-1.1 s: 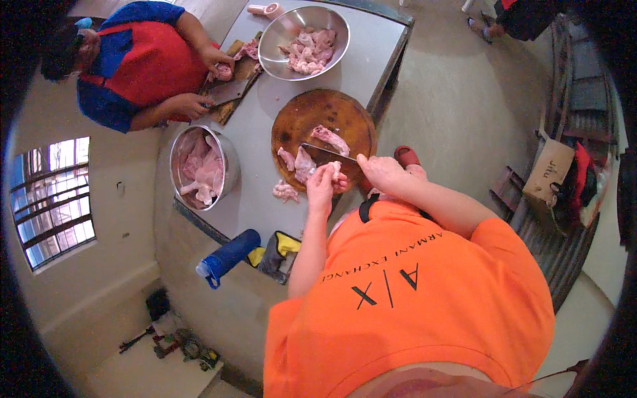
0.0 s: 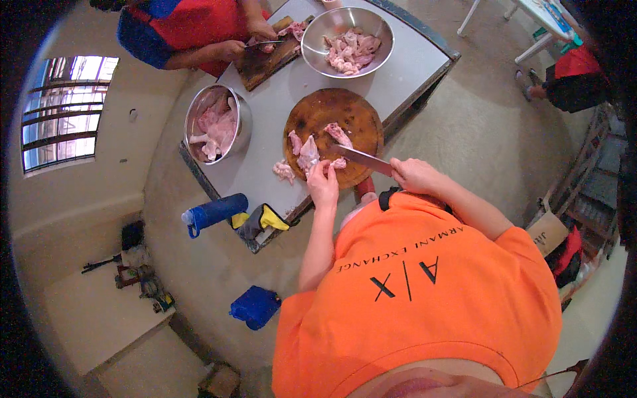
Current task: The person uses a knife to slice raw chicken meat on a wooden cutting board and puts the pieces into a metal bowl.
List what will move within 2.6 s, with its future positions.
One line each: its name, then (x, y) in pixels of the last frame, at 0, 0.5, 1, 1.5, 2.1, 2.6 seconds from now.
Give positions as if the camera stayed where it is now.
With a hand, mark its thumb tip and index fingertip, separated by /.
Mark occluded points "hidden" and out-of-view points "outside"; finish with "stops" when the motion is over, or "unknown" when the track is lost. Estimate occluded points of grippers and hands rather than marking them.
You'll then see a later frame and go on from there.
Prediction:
large kitchen knife: (365, 160) (367, 161) (368, 163) (388, 128) (415, 116) (393, 124)
left hand: (332, 167)/(330, 166) (333, 178)/(325, 175) (332, 181)/(327, 179) (334, 158)/(333, 160) (328, 111)/(336, 101) (336, 149)/(330, 144)
right hand: (394, 173)/(397, 169) (400, 182)/(400, 172) (400, 182)/(402, 176) (414, 157)/(418, 154) (434, 149)/(439, 150) (416, 152)/(421, 151)

